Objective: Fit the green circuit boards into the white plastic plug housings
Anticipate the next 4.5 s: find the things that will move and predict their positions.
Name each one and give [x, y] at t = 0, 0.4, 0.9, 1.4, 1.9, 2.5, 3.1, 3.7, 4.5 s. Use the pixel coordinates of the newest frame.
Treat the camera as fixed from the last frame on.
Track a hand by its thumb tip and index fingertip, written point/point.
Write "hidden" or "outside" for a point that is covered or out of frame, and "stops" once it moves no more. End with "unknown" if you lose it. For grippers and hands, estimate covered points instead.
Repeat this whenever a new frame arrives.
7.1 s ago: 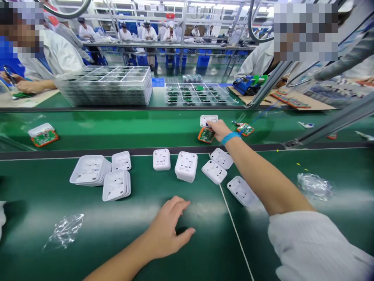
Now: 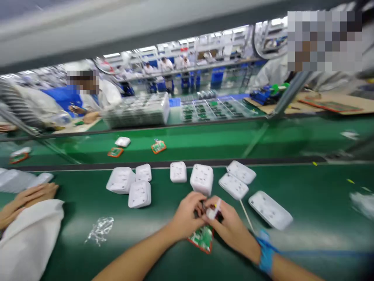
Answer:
green circuit board in orange frame: [202, 237] [205, 228] [205, 230] [205, 248] [207, 234] [208, 239] [207, 236] [206, 236] [214, 247]
left hand: [208, 219]/[211, 202] [206, 209]/[212, 197] [211, 216]/[211, 203] [203, 232]/[217, 221] [206, 209]/[204, 202] [210, 216]/[207, 210] [207, 208]/[203, 210] [208, 209]/[203, 214] [182, 183]/[180, 170]
right hand: [206, 214]/[205, 208] [211, 208]/[207, 205] [211, 209]/[209, 213] [210, 220]/[204, 203] [212, 210]/[215, 191] [211, 205]/[207, 204] [212, 205]/[210, 211] [212, 205]/[210, 213] [209, 221]/[209, 224]

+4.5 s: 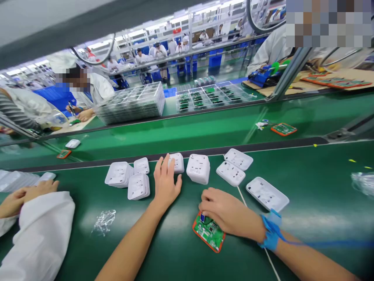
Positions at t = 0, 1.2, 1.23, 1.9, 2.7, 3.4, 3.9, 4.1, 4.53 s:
green circuit board in orange frame: [209, 231] [218, 240] [215, 237] [214, 202] [232, 203] [231, 203] [221, 194] stops
white plug housing: [176, 162] [200, 221] [200, 221] [200, 209] [201, 211] [202, 211] [201, 209] [201, 206] [201, 209]
left hand: [178, 174]/[176, 161] [198, 205]/[205, 202] [198, 206]/[206, 202] [197, 197]/[200, 194] [208, 233]/[205, 195] [207, 231]/[205, 196] [207, 229]/[202, 195] stops
right hand: [205, 209]/[205, 211] [209, 207]/[202, 211] [210, 207]/[203, 211] [197, 229]/[198, 204] [204, 207]/[204, 215] [205, 207]/[205, 216] [205, 213]/[204, 211] [211, 209]/[211, 208] [209, 211]/[205, 209]

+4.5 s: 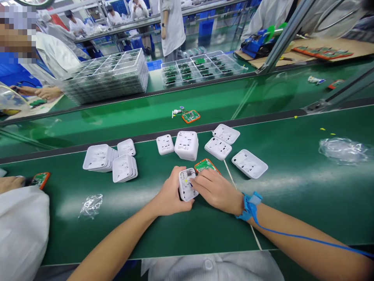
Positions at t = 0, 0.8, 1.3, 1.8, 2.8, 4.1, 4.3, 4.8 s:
green circuit board in orange frame: [205, 167] [220, 145] [231, 128] [186, 107] stops
white plug housing: [188, 184] [192, 193] [212, 104] [191, 95] stops
white plug housing: [218, 148] [218, 148] [218, 148] [218, 148] [218, 148] [185, 186] [175, 174] [184, 188]
white plug housing: [226, 133] [226, 133] [226, 133] [226, 133] [223, 155] [208, 184] [206, 185] [212, 201]
white plug housing: [250, 164] [250, 164] [250, 164] [250, 164] [249, 171] [238, 192] [233, 193] [233, 193]
left hand: [192, 201]/[189, 171] [193, 207]/[194, 175] [200, 221]/[186, 179] [199, 209]/[194, 178] [198, 203]/[197, 184] [189, 208]/[181, 169] [173, 188]/[170, 159] [176, 177]/[190, 169]
right hand: [196, 185]/[192, 184] [196, 191]/[188, 177] [212, 112]/[214, 106] [211, 100]/[218, 108] [235, 165]/[231, 162] [225, 197]/[211, 177] [220, 202]/[210, 178] [222, 190]/[213, 184]

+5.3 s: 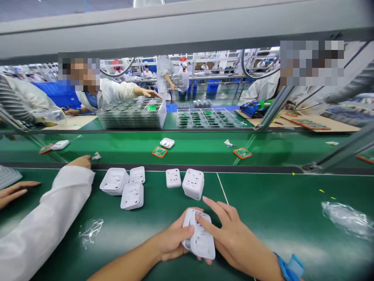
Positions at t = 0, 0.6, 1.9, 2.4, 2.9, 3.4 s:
white plug housing: [189, 226] [178, 215] [185, 236] [203, 230] [214, 188] [210, 184]
white plug housing: [202, 235] [182, 213] [192, 241] [210, 233] [215, 186] [211, 183]
white plug housing: [240, 242] [240, 243] [200, 246] [220, 238] [216, 184] [212, 180]
left hand: [192, 227]/[203, 215] [180, 212]/[186, 193] [197, 258]/[197, 212] [190, 241]/[201, 222] [190, 226]/[191, 212] [187, 218]/[188, 200]
right hand: [216, 230]/[198, 218] [232, 242]/[227, 232] [200, 270]/[202, 223] [210, 246]/[211, 207] [214, 196]/[218, 169] [212, 192]/[222, 166]

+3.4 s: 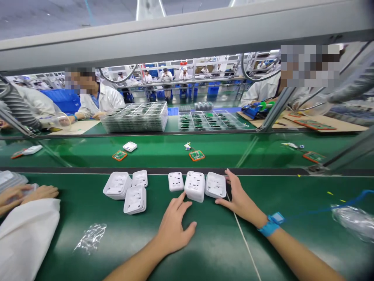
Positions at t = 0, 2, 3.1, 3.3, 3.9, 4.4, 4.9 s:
green circuit board in orange frame: [314, 158] [262, 145] [209, 259] [208, 260] [208, 265] [209, 251] [213, 262]
left hand: [191, 223]/[193, 205] [199, 237]/[202, 223] [207, 231]/[213, 234] [210, 235]/[214, 236] [214, 255]/[220, 239] [201, 222]/[198, 214] [208, 243]/[210, 238]
right hand: [216, 197]/[226, 170] [246, 144]/[256, 138] [207, 229]/[203, 214] [207, 230]/[200, 212] [208, 232]/[205, 211] [216, 221]/[215, 212] [215, 227]/[204, 224]

